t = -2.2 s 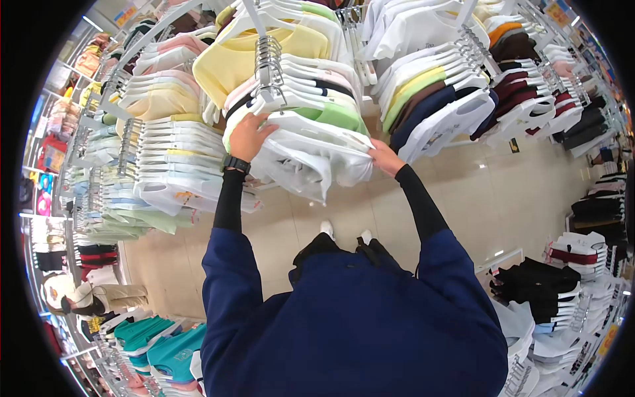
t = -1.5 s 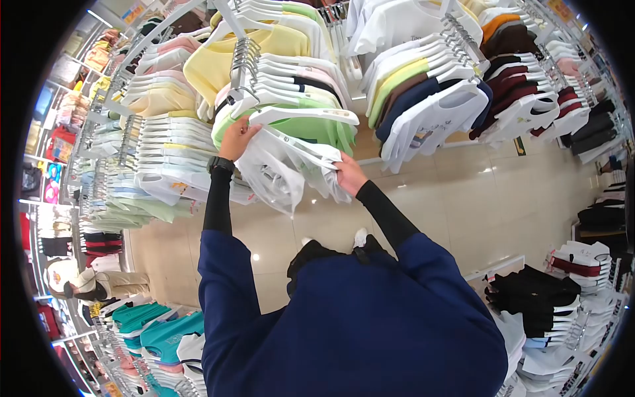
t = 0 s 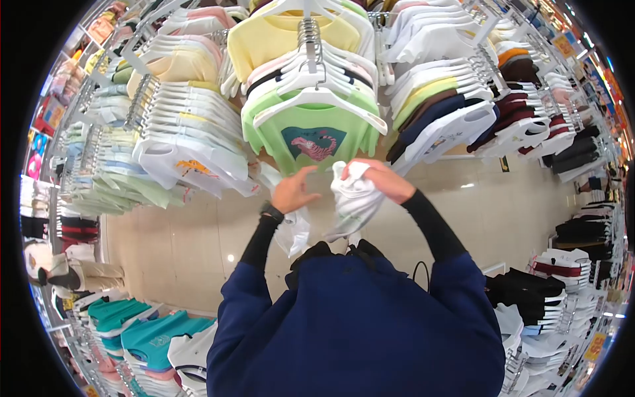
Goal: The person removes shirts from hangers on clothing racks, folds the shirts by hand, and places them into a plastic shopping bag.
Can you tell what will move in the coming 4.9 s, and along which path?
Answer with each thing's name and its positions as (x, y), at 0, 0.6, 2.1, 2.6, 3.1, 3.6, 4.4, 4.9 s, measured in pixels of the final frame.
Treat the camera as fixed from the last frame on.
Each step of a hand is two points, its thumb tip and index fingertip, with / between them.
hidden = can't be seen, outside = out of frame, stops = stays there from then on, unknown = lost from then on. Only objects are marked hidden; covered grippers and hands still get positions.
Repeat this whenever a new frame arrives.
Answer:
white T-shirt: (354, 198) (408, 203) (473, 185) (517, 137) (547, 165) (552, 194) (564, 204) (567, 185)
translucent plastic shopping bag: (290, 220) (325, 214) (455, 222) (493, 160) (567, 153) (554, 185) (568, 177) (577, 158)
left hand: (319, 199)/(314, 168) (351, 193)/(354, 185) (478, 183)/(484, 179) (542, 58)/(538, 57) (576, 150)/(576, 154) (559, 186)/(559, 189) (572, 174)/(574, 174) (581, 165)/(579, 164)
right hand: (355, 171)/(346, 179) (461, 156)/(439, 167) (472, 213)/(480, 189) (481, 210)/(465, 200) (522, 198)/(510, 190) (545, 190)/(539, 186) (568, 204)/(565, 199) (568, 182)/(565, 178)

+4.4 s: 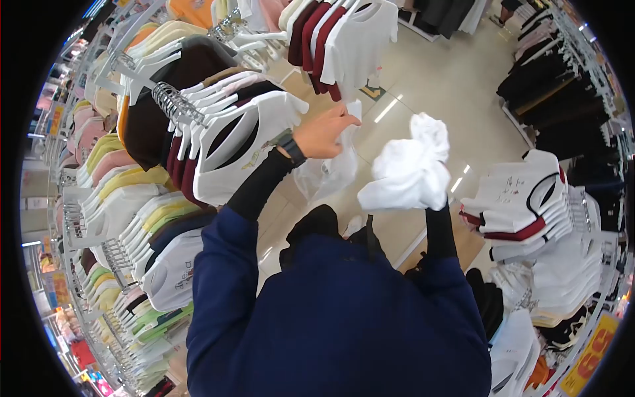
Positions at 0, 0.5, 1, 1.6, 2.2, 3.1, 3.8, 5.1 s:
white T-shirt: (410, 171) (396, 125) (330, 80) (378, 84) (446, 43) outside outside outside
translucent plastic shopping bag: (327, 169) (360, 62) (342, 52) (398, 26) (451, 17) outside outside outside
left hand: (345, 141)/(356, 127) (385, 61)/(383, 62) (384, 40)/(384, 38) (399, 27)/(394, 24) (448, 6)/(444, 5) outside outside (199, 3)/(198, 5)
right hand: (420, 164)/(411, 155) (395, 114)/(387, 109) (366, 79)/(355, 79) (397, 71)/(385, 76) (437, 23)/(431, 28) outside outside outside

